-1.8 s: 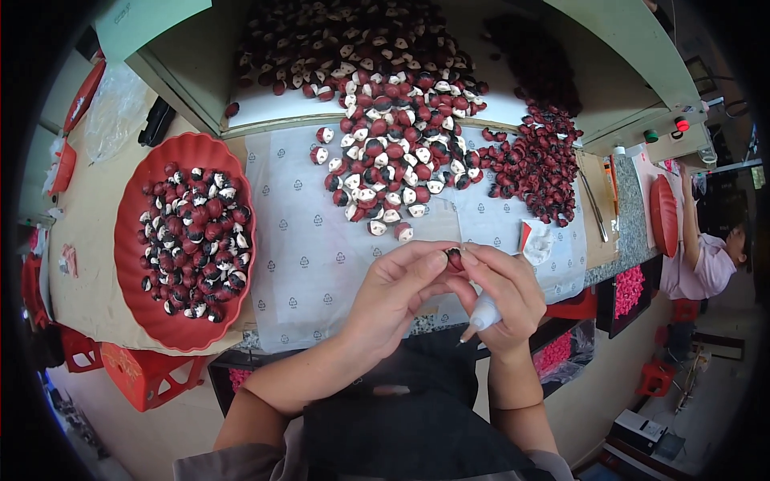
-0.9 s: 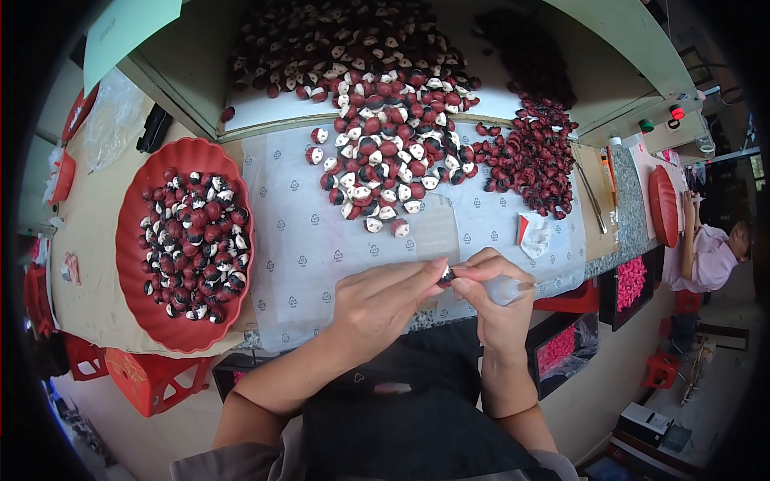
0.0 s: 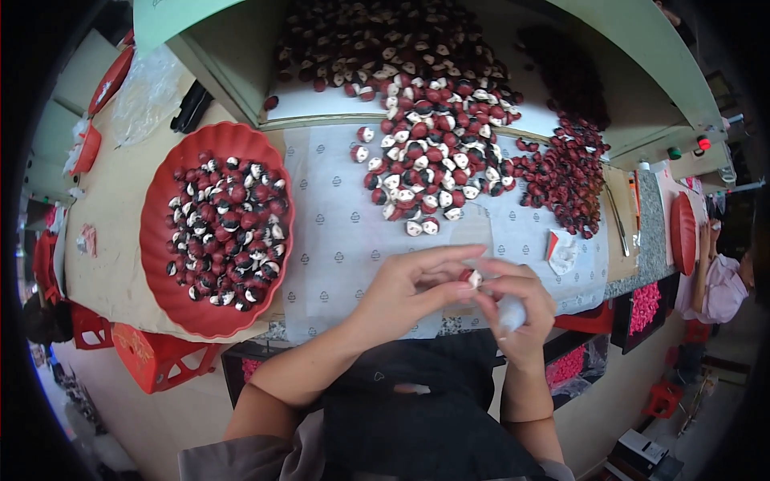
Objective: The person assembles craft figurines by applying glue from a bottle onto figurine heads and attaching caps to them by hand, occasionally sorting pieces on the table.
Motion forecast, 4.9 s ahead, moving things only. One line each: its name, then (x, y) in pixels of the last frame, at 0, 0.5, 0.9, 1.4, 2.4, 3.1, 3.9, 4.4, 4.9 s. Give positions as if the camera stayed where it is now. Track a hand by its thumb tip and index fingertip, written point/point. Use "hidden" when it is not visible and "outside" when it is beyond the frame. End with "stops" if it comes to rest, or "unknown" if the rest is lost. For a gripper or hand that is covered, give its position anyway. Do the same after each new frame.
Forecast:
translucent glue bottle: (511, 315) (564, 326) (533, 360) (526, 360) (539, 347) (529, 231) (506, 314) (516, 318) (532, 305)
red and white figurine head: (472, 279) (482, 267) (482, 276) (489, 283) (469, 264) (416, 230) (482, 267) (481, 272) (484, 283)
red and black figurine cap: hidden hidden hidden hidden hidden hidden (481, 262) (479, 277) (483, 287)
left hand: (466, 289)/(476, 250) (459, 267)/(483, 246) (458, 276)/(486, 255) (465, 282)/(490, 263) (441, 263)/(470, 246) (389, 231)/(416, 208) (464, 267)/(480, 251) (464, 283)/(469, 255) (467, 295)/(480, 268)
right hand: (474, 297)/(487, 283) (552, 340)/(571, 304) (494, 377)/(550, 353) (484, 370)/(541, 354) (506, 348)/(558, 334) (535, 230)/(529, 214) (478, 279)/(495, 260) (483, 291)/(498, 273) (483, 293)/(492, 279)

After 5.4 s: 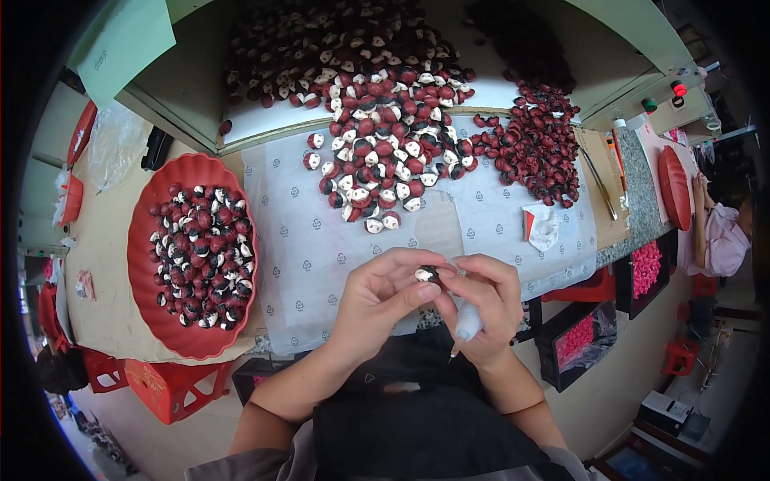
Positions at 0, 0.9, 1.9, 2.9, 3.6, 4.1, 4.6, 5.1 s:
translucent glue bottle: (467, 322) (477, 240) (484, 88) (479, 35) (463, 51) (441, 106) (419, 193) (433, 201)
left hand: (433, 290)/(440, 259) (270, 250)/(252, 212) (389, 253)/(378, 190) (362, 237)/(348, 186) (367, 239)/(348, 187) (379, 241)/(369, 188) (381, 248)/(389, 215) (389, 258)/(384, 221)
right hand: (436, 287)/(450, 271) (457, 236)/(444, 199) (456, 98)/(456, 79) (463, 51)/(466, 38) (440, 54)/(441, 46) (419, 103)/(422, 94) (396, 190)/(393, 169) (404, 202)/(399, 183)

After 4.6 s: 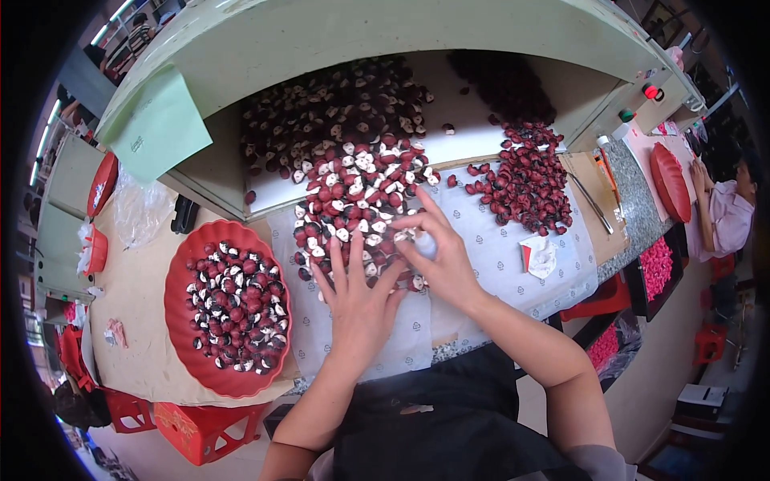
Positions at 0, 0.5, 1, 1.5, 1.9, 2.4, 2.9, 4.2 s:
translucent glue bottle: (425, 244) (437, 251) (571, 246) (592, 265) (533, 283) (551, 280) (601, 223) (561, 163)
crumpled white and red wrapper: (538, 256) (538, 256) (538, 256) (538, 256) (535, 246) (530, 254) (591, 216) (605, 216)
bunch of red and black caps: (527, 184) (527, 184) (527, 184) (527, 184) (527, 184) (527, 184) (527, 184) (511, 212)
left hand: (398, 295)/(402, 266) (406, 302)/(398, 271) (377, 136)/(378, 137) (378, 145)/(375, 140) (391, 129)/(391, 124) (384, 136)/(383, 130) (441, 250)/(446, 233) (504, 138)/(493, 110)
right hand: (405, 243)/(401, 226) (412, 254)/(407, 238) (544, 238)/(545, 229) (569, 253)/(571, 246) (525, 276)/(524, 261) (542, 270)/(540, 255) (597, 220)/(602, 206) (547, 169)/(550, 147)

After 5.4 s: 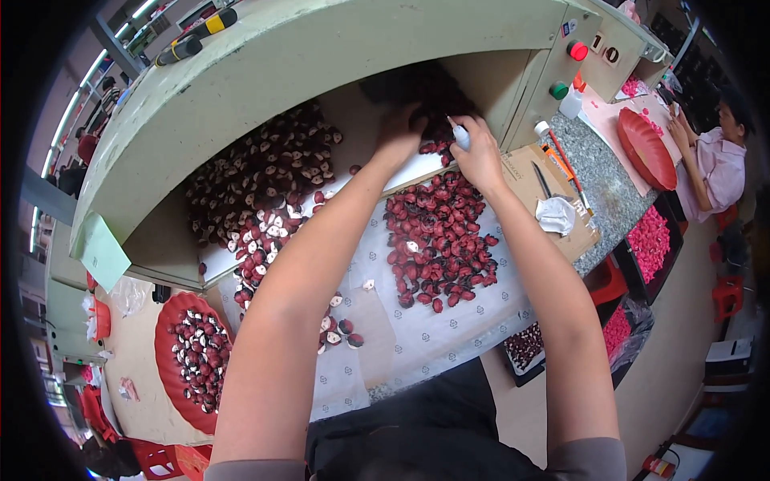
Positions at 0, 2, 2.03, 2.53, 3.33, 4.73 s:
translucent glue bottle: (461, 136) (479, 183) (482, 182) (512, 222) (484, 339) (448, 349)
bunch of red and black caps: (439, 238) (442, 252) (442, 252) (445, 249) (430, 251) (430, 251)
left hand: (422, 120)/(416, 105) (448, 169)/(449, 160) (449, 177)/(450, 168) (424, 221)/(420, 181) (303, 336)/(302, 322) (279, 321)/(275, 310)
right hand: (457, 145)/(454, 122) (467, 185)/(460, 164) (466, 189)/(460, 168) (495, 229)/(485, 205) (459, 334)/(454, 330) (444, 364)/(437, 321)

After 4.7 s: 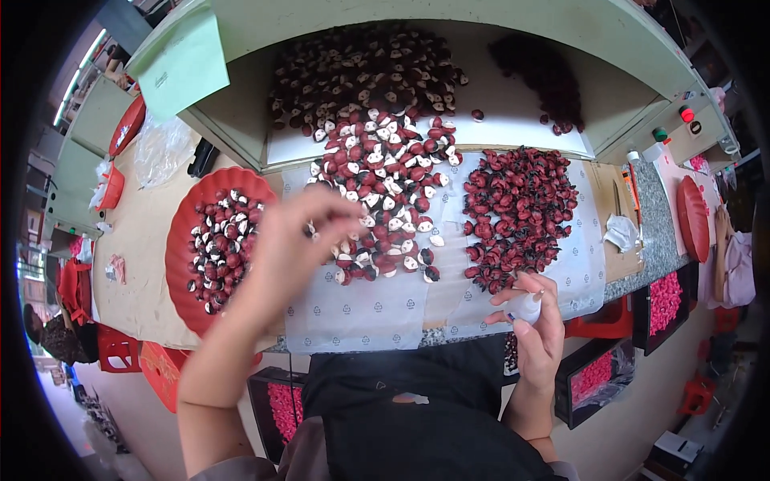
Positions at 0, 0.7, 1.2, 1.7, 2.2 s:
translucent glue bottle: (526, 308) (510, 358) (492, 363) (484, 367) (479, 365)
red and white figurine head: (366, 222) (432, 296) (436, 305) (437, 305) (434, 297)
left hand: (355, 227)/(358, 213) (407, 294)/(440, 276) (409, 298)/(448, 289) (411, 299)/(447, 290) (420, 309)/(433, 280)
right hand: (517, 322)/(524, 278) (477, 389)/(531, 348) (454, 386)/(508, 357) (446, 382)/(498, 361) (448, 374)/(488, 362)

